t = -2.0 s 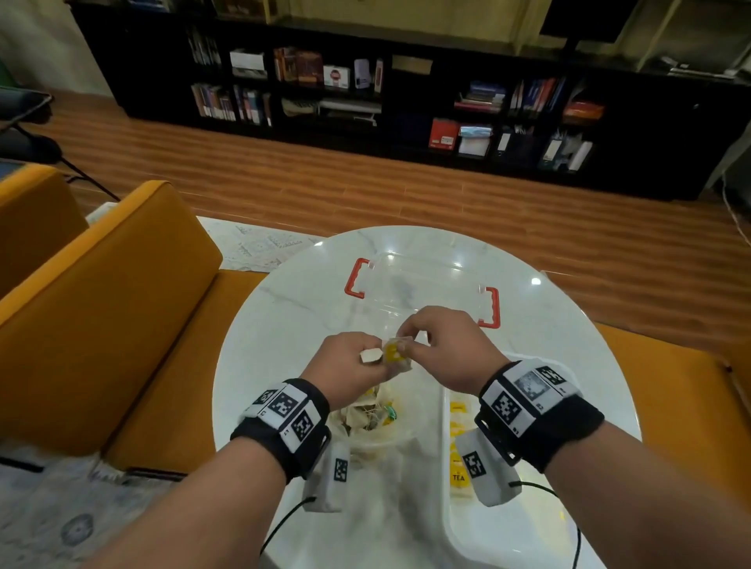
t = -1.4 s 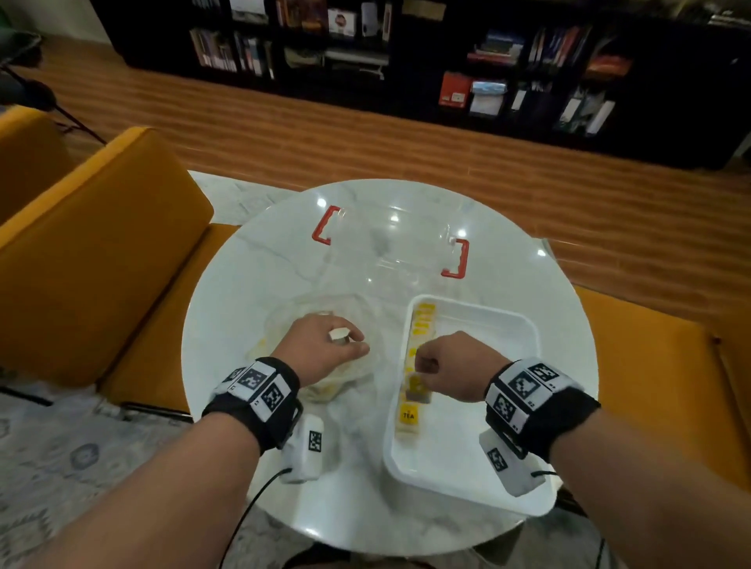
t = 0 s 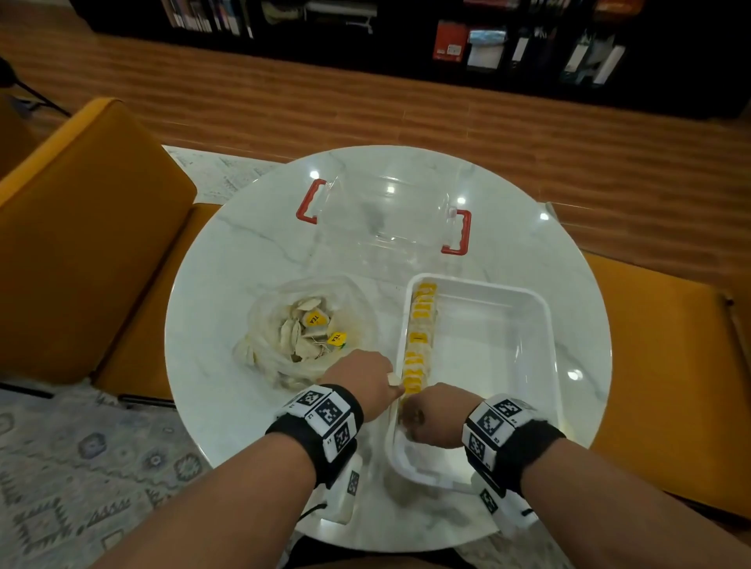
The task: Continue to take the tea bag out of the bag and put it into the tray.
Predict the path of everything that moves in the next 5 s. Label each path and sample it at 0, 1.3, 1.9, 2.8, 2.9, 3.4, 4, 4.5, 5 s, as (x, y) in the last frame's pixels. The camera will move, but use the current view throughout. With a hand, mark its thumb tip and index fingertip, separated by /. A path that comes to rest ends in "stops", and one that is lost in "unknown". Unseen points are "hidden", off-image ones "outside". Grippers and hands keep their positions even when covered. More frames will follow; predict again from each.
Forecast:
small handful of tea bags: (392, 379) (320, 342) (301, 302) (338, 328) (339, 330) (385, 375) (363, 361) (343, 349) (332, 355)
tea bag with yellow tag: hidden (336, 324) (350, 301) (412, 435) (409, 431) (408, 424) stops
left hand: (407, 380)/(387, 373) (317, 277)/(342, 309) (337, 288)/(333, 289) (371, 335)/(362, 336) (371, 337)/(363, 338) (401, 382)/(379, 386) (405, 391)/(381, 391) (332, 293)/(366, 325) (330, 291)/(359, 324)
right hand: (408, 429)/(408, 426) (348, 323)/(334, 306) (360, 286)/(352, 287) (415, 418)/(414, 418) (413, 410)/(413, 409) (430, 439)/(420, 436) (411, 435)/(404, 418) (380, 358)/(366, 335) (353, 326)/(348, 330)

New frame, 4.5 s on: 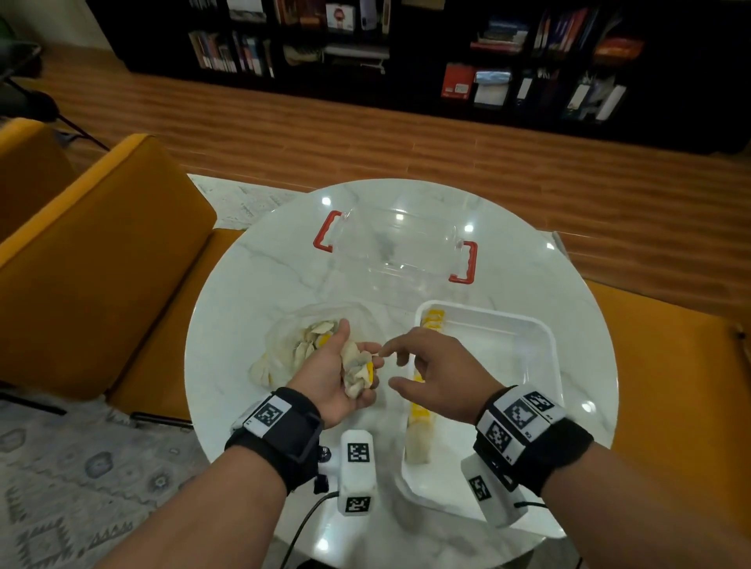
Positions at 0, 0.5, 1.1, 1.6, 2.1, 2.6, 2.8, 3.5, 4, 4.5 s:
small handful of tea bags: (356, 371) (345, 376) (332, 318) (344, 316) (359, 352) (359, 369) (378, 389) hidden hidden hidden
tea bag with yellow tag: hidden (355, 358) (370, 320) (377, 314) (430, 400) (416, 446) stops
left hand: (346, 318)/(377, 348) (345, 316)/(371, 348) (370, 320)/(365, 326) (382, 321)/(371, 327) (389, 363)/(387, 358) (384, 378)/(380, 374) (397, 398)/(390, 400) (410, 418)/(390, 416) stops
right hand: (391, 381)/(378, 358) (366, 349)/(361, 352) (380, 319)/(383, 320) (384, 299)/(383, 302) (428, 387)/(432, 388) (418, 434)/(415, 434) (427, 426)/(429, 429) (421, 464)/(411, 447) (420, 461)/(414, 446) (434, 406)/(441, 399)

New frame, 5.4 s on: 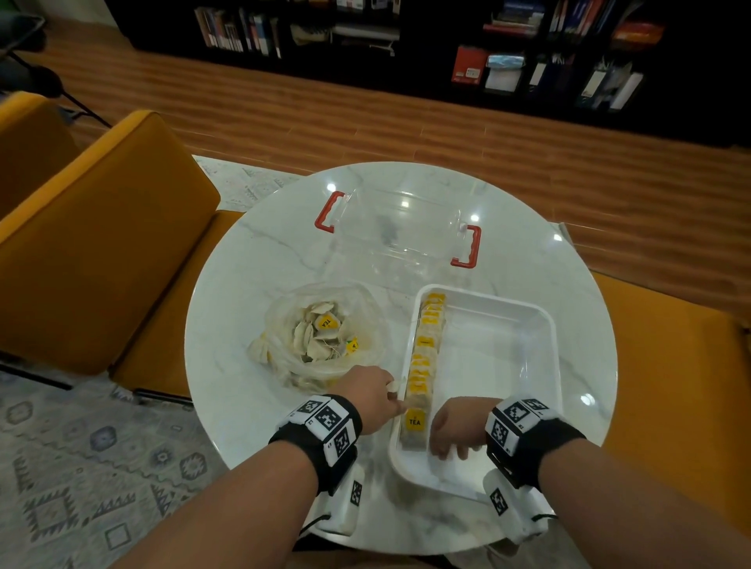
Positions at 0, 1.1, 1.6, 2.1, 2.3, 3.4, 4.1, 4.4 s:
small handful of tea bags: hidden (344, 336) (322, 315) (344, 316) (352, 311) (356, 332) hidden hidden
tea bag with yellow tag: hidden (355, 350) (375, 326) (375, 332) (376, 329) (401, 340) (410, 433) (413, 434)
left hand: (408, 400)/(388, 400) (344, 303)/(373, 319) (366, 320)/(368, 313) (369, 330)/(358, 332) (374, 322)/(366, 317) (377, 338)/(377, 343) (407, 387)/(384, 395) (416, 395)/(388, 401)
right hand: (441, 445)/(436, 454) (357, 354)/(353, 345) (381, 312)/(381, 331) (391, 334)/(383, 306) (375, 323)/(376, 326) (396, 331)/(405, 334) (417, 418)/(413, 420) (443, 435)/(424, 445)

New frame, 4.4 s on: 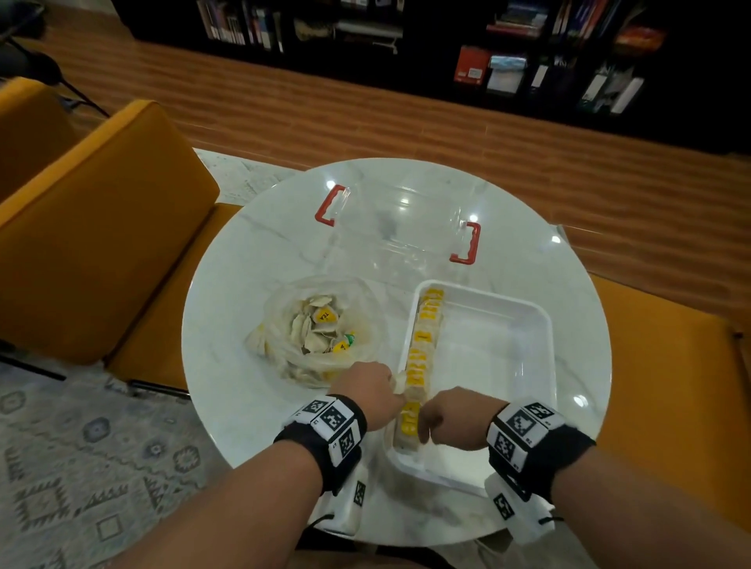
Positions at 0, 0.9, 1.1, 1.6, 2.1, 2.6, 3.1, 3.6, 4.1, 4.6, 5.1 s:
small handful of tea bags: hidden (371, 362) (341, 349) (320, 310) hidden hidden hidden hidden hidden hidden hidden
tea bag with yellow tag: hidden hidden hidden (341, 316) (364, 299) (369, 271) (392, 287) (401, 304) (418, 325) (420, 427) (407, 435)
pale tea bag: hidden hidden hidden hidden (315, 311) hidden hidden hidden (390, 322) (386, 381) (387, 383)
left hand: (412, 389)/(384, 393) (400, 358)/(384, 381) (326, 305)/(370, 339) (314, 270)/(365, 297) (317, 295)/(335, 298) (360, 302)/(352, 281) (363, 271)/(366, 280) (401, 290)/(390, 292) (417, 326)/(406, 329) (402, 381)/(386, 394) (399, 383)/(386, 394)
right hand: (438, 429)/(419, 439) (414, 434)/(402, 424) (408, 381)/(398, 384) (348, 306)/(342, 300) (373, 277)/(363, 280) (373, 239)/(358, 242) (392, 253)/(385, 255) (398, 275)/(391, 281) (415, 318)/(414, 314) (421, 411)/(420, 412) (412, 417)/(412, 414)

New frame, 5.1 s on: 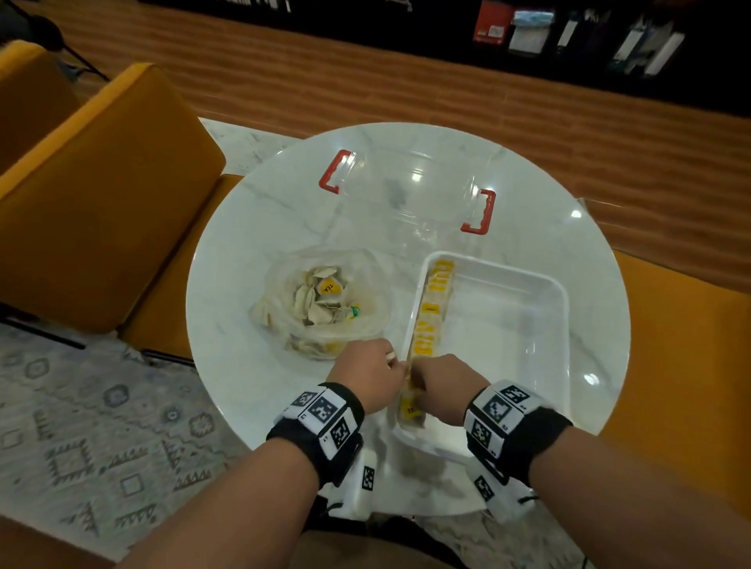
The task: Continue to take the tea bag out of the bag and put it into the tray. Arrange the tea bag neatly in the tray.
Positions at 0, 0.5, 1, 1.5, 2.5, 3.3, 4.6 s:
pale tea bag: (391, 357) (396, 347) (403, 335) (411, 322) (471, 286) (468, 280) (463, 278)
left hand: (404, 357)/(390, 367) (407, 377)/(386, 382) (416, 346)/(382, 374) (417, 265)/(443, 312) (419, 314)/(398, 323) (427, 314)/(407, 320) (359, 323)/(335, 301)
right hand: (417, 391)/(417, 388) (432, 430)/(410, 416) (422, 420)/(413, 410) (423, 304)/(429, 313) (486, 282)/(481, 283) (481, 278)/(484, 281) (361, 312)/(353, 272)

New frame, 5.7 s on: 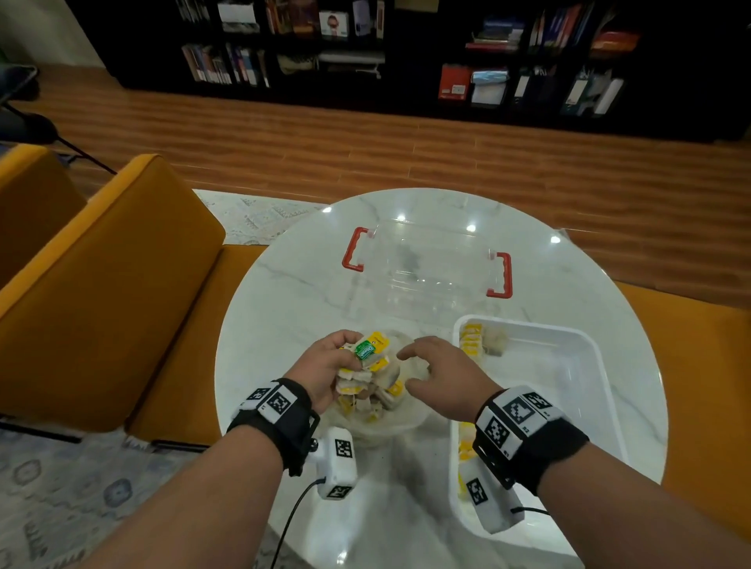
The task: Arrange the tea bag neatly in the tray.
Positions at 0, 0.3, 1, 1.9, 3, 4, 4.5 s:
bunch of tea bags with yellow and green tags: (368, 373) (371, 379) (374, 384) (386, 387) (390, 388) (385, 376) (382, 376)
tea bag with yellow tag: hidden hidden (397, 335) (510, 322) (500, 343) stops
left hand: (361, 370)/(365, 350) (370, 373)/(382, 362) (369, 370)/(369, 362) (394, 362)/(396, 360) (396, 369)/(397, 363) (382, 332)/(385, 334) (368, 334)/(385, 332)
right hand: (406, 379)/(395, 353) (397, 340)/(387, 314) (401, 324)/(394, 323) (515, 322)/(511, 326) (505, 338)/(512, 341) (401, 337)/(396, 340) (394, 331)/(388, 329)

